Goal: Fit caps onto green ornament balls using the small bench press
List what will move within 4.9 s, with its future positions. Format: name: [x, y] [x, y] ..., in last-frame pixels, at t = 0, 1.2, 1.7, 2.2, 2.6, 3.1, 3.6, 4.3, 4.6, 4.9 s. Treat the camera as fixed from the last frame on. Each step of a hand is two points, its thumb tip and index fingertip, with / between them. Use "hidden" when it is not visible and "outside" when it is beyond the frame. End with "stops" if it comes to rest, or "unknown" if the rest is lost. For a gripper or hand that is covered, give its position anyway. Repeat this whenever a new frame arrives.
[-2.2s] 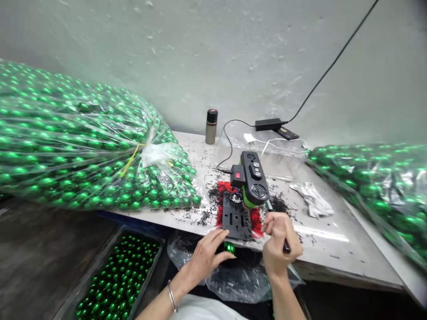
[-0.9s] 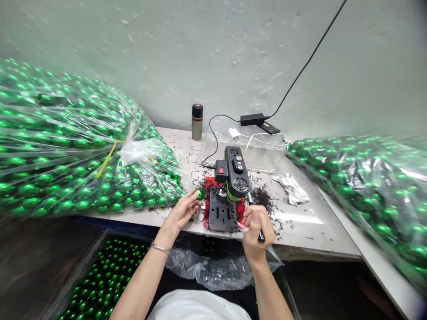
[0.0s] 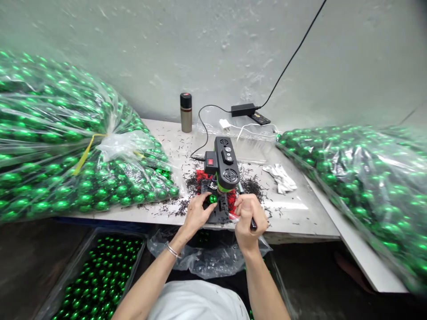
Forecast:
bench press lever with black grip: [251, 219] [240, 224] [255, 216] [250, 217] [248, 219] [248, 220] [248, 221] [249, 222] [243, 225] [240, 226]
green ornament ball: hidden hidden hidden hidden [172, 172] [200, 196] [211, 199] [215, 202] stops
left hand: [213, 203]/[212, 194] [217, 206]/[216, 197] [217, 207]/[214, 198] [180, 185]/[182, 180] [176, 175]/[176, 168] [201, 192]/[201, 188] [213, 202]/[212, 195] [217, 204]/[215, 197] stops
right hand: [245, 202]/[236, 215] [238, 219]/[230, 223] [247, 201]/[239, 213] [246, 201]/[237, 214] [244, 203]/[237, 219] [242, 204]/[236, 219] [242, 206]/[235, 219] [242, 208]/[235, 220] [238, 215]/[231, 223] [237, 220]/[229, 224]

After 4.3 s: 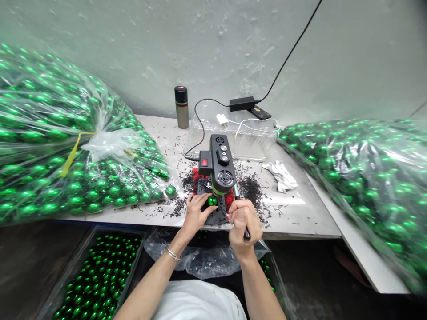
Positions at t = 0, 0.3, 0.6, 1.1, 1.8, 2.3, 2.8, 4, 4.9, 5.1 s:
bench press lever with black grip: [245, 228] [240, 229] [237, 229] [249, 223] [244, 224] [243, 225] [244, 226] [236, 228] [245, 222] [245, 224]
green ornament ball: [171, 191] [171, 191] [171, 191] [171, 191] [169, 193] [173, 186] [196, 196] [214, 201] [198, 247] hidden
left hand: [214, 204]/[213, 196] [214, 206]/[214, 197] [214, 206]/[214, 197] [214, 207]/[212, 198] [169, 183]/[168, 188] [179, 187]/[178, 178] [195, 193]/[195, 187] [215, 204]/[213, 196] [192, 215]/[192, 203] [168, 178]/[172, 174]
right hand: [238, 212]/[231, 225] [234, 218]/[227, 227] [234, 223]/[225, 226] [243, 207]/[234, 220] [240, 208]/[230, 219] [240, 208]/[230, 221] [240, 210]/[229, 224] [233, 221]/[225, 225] [242, 207]/[232, 220] [240, 207]/[231, 219]

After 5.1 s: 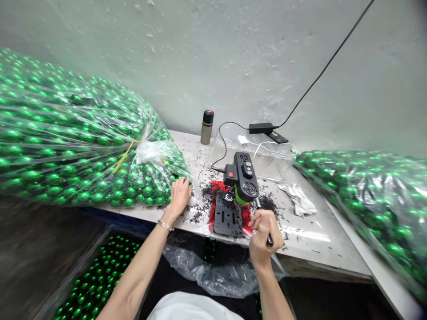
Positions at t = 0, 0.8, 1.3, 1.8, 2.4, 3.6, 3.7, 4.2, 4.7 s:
bench press lever with black grip: [267, 233] [269, 231] [276, 226] [272, 232] [255, 239] [267, 233] stops
green ornament ball: hidden [210, 206] [225, 210] [230, 213] [230, 214] hidden hidden hidden hidden
green ornament ball: hidden hidden hidden hidden hidden hidden hidden [206, 199] [230, 211]
left hand: [190, 185]/[194, 183] [213, 203]/[211, 201] [228, 214]/[225, 207] [231, 217]/[229, 208] [232, 218]/[230, 209] [184, 181]/[186, 181] [186, 181]/[186, 180] [204, 197]/[204, 192] [228, 217]/[228, 208]
right hand: [263, 216]/[253, 227] [265, 214]/[255, 227] [269, 207]/[261, 223] [265, 214]/[257, 227] [255, 234]/[245, 237] [261, 218]/[255, 232] [261, 218]/[254, 233] stops

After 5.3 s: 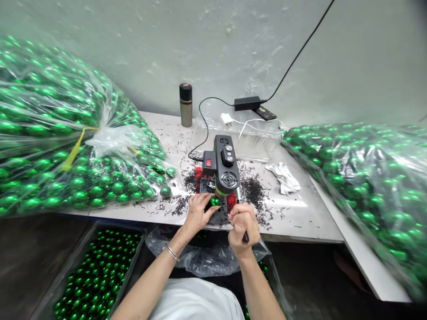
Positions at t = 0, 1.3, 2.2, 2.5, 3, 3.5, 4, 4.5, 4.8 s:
bench press lever with black grip: [244, 229] [252, 223] [250, 226] [249, 226] [248, 227] [238, 228] [239, 229] [250, 225] [250, 225]
green ornament ball: [215, 201] [196, 275] hidden hidden hidden hidden hidden hidden hidden
green ornament ball: hidden hidden [191, 194] [205, 197] [214, 202] [214, 201] [215, 202] [200, 250] hidden
left hand: [217, 205]/[215, 196] [191, 204]/[191, 194] [192, 192]/[194, 187] [208, 198]/[207, 192] [216, 205]/[215, 196] [218, 206]/[215, 197] [218, 204]/[215, 195] [198, 222]/[199, 208] [163, 167]/[164, 168]
right hand: [238, 217]/[231, 227] [246, 205]/[236, 219] [244, 209]/[235, 222] [242, 209]/[234, 224] [241, 212]/[234, 225] [237, 223]/[227, 227] [240, 220]/[230, 226] [246, 206]/[235, 217] [246, 207]/[234, 217]

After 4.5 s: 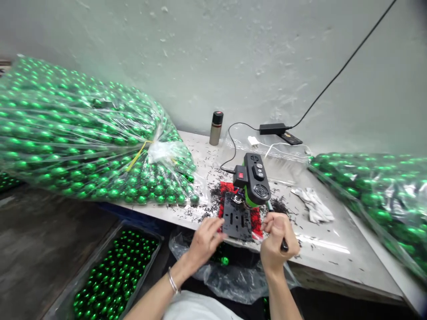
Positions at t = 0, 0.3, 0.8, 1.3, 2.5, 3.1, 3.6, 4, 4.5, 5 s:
bench press lever with black grip: [281, 237] [280, 238] [279, 239] [277, 240] [265, 244] [285, 236] [276, 240] stops
green ornament ball: hidden hidden [205, 191] [236, 211] [241, 214] [240, 217] [223, 256] hidden hidden hidden
green ornament ball: hidden hidden hidden hidden hidden hidden hidden hidden [224, 211] [237, 215]
left hand: [223, 232]/[225, 219] [193, 177]/[193, 178] [203, 188]/[204, 184] [235, 214]/[234, 206] [240, 220]/[239, 211] [239, 225]/[238, 215] [193, 185]/[197, 182] [193, 175]/[194, 172] [229, 211]/[226, 202] [239, 219]/[239, 210]
right hand: [277, 218]/[264, 229] [276, 220]/[263, 228] [275, 223]/[264, 234] [272, 224]/[262, 235] [263, 238]/[253, 241] [275, 219]/[267, 230] [272, 225]/[262, 237] stops

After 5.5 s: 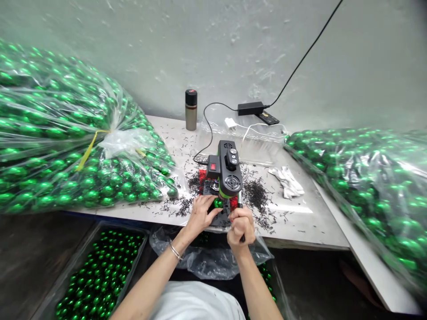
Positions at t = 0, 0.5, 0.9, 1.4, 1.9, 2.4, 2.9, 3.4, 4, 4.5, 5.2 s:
bench press lever with black grip: [242, 230] [236, 229] [255, 224] [250, 227] [250, 227] [251, 228] [258, 222] [254, 225] [242, 229] [240, 229] [252, 225]
green ornament ball: [218, 204] [218, 204] [213, 227] hidden hidden hidden hidden hidden hidden hidden hidden
green ornament ball: hidden hidden hidden hidden [185, 190] [202, 204] [212, 198] [218, 202] [218, 203] [218, 203] [214, 248]
left hand: [219, 207]/[218, 198] [220, 206]/[219, 198] [216, 235]/[217, 218] [169, 171]/[169, 171] [186, 187]/[189, 183] [205, 200]/[202, 197] [216, 200]/[210, 194] [219, 207]/[219, 198] [220, 207]/[219, 199] [220, 207]/[218, 198] [209, 224]/[205, 206]
right hand: [239, 222]/[231, 228] [234, 222]/[228, 226] [251, 207]/[240, 220] [246, 212]/[237, 224] [246, 213]/[236, 226] [245, 210]/[237, 224] [251, 202]/[243, 218] [248, 208]/[239, 221] [239, 223]/[231, 228] [239, 223]/[231, 227] [250, 208]/[239, 219]

